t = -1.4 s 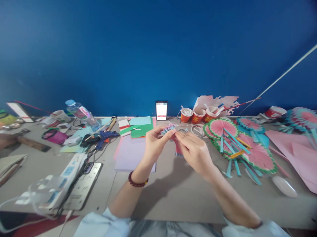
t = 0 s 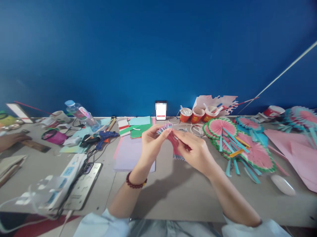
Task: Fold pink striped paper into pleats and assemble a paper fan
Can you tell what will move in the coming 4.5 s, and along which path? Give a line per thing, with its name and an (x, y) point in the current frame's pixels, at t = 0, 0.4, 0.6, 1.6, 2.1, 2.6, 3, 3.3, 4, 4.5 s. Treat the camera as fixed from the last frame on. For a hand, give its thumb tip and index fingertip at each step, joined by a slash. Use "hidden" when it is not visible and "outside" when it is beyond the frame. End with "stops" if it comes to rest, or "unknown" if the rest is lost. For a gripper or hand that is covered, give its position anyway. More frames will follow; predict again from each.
pink pleated paper with blue edges: (173, 137) (172, 136) (171, 135) (168, 134) (170, 132) (169, 130) (168, 130) (169, 130) (166, 133) (163, 133)
left hand: (171, 130)/(170, 129) (169, 127)/(168, 129) (168, 126)/(167, 127) (164, 123)/(162, 125) (171, 128)/(166, 123) (167, 126)/(165, 126) (166, 126)/(163, 126) (166, 126)/(164, 126) (168, 135)/(166, 132) (163, 133)/(159, 131)
right hand: (182, 141)/(171, 132) (182, 140)/(173, 134) (184, 141)/(170, 134) (173, 144)/(168, 134) (175, 140)/(170, 132) (177, 140)/(172, 129) (178, 138)/(172, 133) (181, 137)/(173, 133) (179, 140)/(175, 132) (178, 144)/(174, 129)

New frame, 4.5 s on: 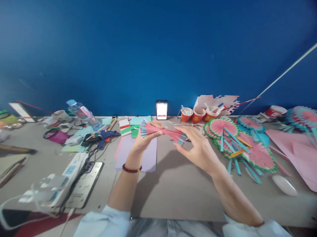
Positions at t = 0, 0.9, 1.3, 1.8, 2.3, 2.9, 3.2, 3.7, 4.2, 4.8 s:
pink pleated paper with blue edges: (163, 132) (166, 122) (165, 122) (167, 122) (167, 122) (167, 121) (168, 121) (169, 121) stops
left hand: (164, 132)/(160, 130) (176, 135)/(176, 131) (177, 137)/(177, 133) (177, 139)/(178, 134) (177, 139)/(175, 136) (176, 138)/(175, 131) stops
right hand: (178, 143)/(175, 128) (183, 137)/(177, 127) (183, 137)/(179, 128) (182, 137)/(179, 130) (182, 137)/(178, 131) (181, 137)/(179, 128) (182, 135)/(181, 126) (184, 135)/(183, 128) (181, 140)/(181, 127) (182, 136)/(179, 125)

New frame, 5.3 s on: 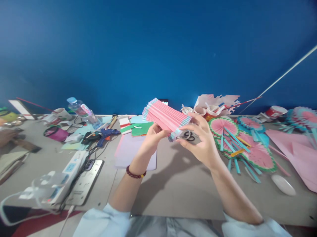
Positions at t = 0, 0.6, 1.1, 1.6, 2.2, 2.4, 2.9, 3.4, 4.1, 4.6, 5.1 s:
pink pleated paper with blue edges: (166, 118) (166, 119) (165, 118) (164, 117) (162, 117) (161, 116) (159, 119) (161, 120) (162, 122) (166, 125) (171, 128)
left hand: (171, 131)/(168, 128) (173, 133)/(170, 127) (172, 132)/(171, 126) (173, 131)/(170, 126) (172, 130)/(168, 124) (171, 129)/(167, 123) (176, 132)/(173, 129) (178, 133)/(174, 133) (176, 129)/(171, 125) (170, 126)/(167, 123) (173, 129)/(171, 128)
right hand: (178, 139)/(180, 131) (184, 134)/(179, 136) (182, 135)/(179, 135) (182, 138)/(176, 137) (182, 138)/(176, 137) (180, 138)/(174, 136) (180, 134)/(178, 132) (182, 133)/(179, 131) (183, 133)/(179, 129) (184, 131)/(179, 131) (186, 131)/(181, 132)

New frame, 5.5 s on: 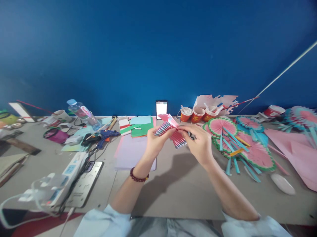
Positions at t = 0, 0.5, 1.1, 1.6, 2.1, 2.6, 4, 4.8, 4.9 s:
left hand: (175, 130)/(173, 131) (177, 131)/(174, 134) (178, 135)/(178, 136) (180, 136)/(181, 134) (178, 138)/(183, 132) (176, 130)/(172, 136) (168, 123)/(174, 123) (167, 124)/(168, 128) (167, 123)/(167, 129)
right hand: (182, 131)/(178, 130) (185, 130)/(180, 131) (184, 129)/(180, 128) (185, 129)/(181, 128) (187, 130)/(183, 130) (183, 130)/(179, 131) (171, 136)/(169, 131) (175, 132)/(174, 130) (175, 133)/(173, 130)

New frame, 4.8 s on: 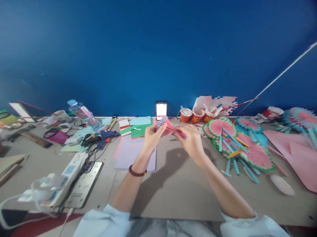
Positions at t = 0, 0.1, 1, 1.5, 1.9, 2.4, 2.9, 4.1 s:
pink pleated paper with blue edges: (170, 128) (170, 128) (172, 128) (176, 123) (176, 125) (175, 126) (170, 138) (166, 148)
left hand: (167, 124)/(167, 128) (166, 124)/(167, 129) (175, 137)/(175, 129) (174, 131)/(170, 121) (181, 135)/(176, 129) (181, 137)/(179, 133) (166, 126)/(165, 131) (162, 132)/(156, 139)
right hand: (175, 133)/(174, 131) (174, 134)/(173, 130) (177, 132)/(176, 132) (183, 129)/(183, 132) (184, 128)/(184, 131) (182, 128)/(182, 130) (177, 133)/(175, 136) (172, 143)/(172, 146)

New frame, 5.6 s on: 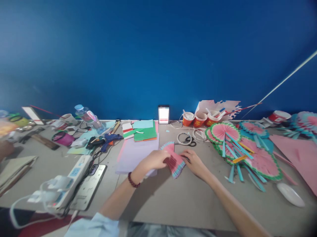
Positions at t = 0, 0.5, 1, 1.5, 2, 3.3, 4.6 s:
white card wound with red thread: (128, 130) (128, 130) (128, 128) (124, 124) (122, 121) (163, 152) (170, 155)
left hand: (165, 164)/(169, 163) (168, 158)/(171, 160) (131, 129)/(122, 125) (125, 125)/(121, 120) (124, 125)/(125, 121) (158, 148)/(170, 149) (166, 153)/(174, 151)
right hand: (184, 157)/(179, 157) (185, 156)/(186, 160) (187, 153)/(187, 158) (187, 153)/(187, 158) (187, 153)/(186, 157) (170, 163)/(167, 152) (170, 165)/(173, 152)

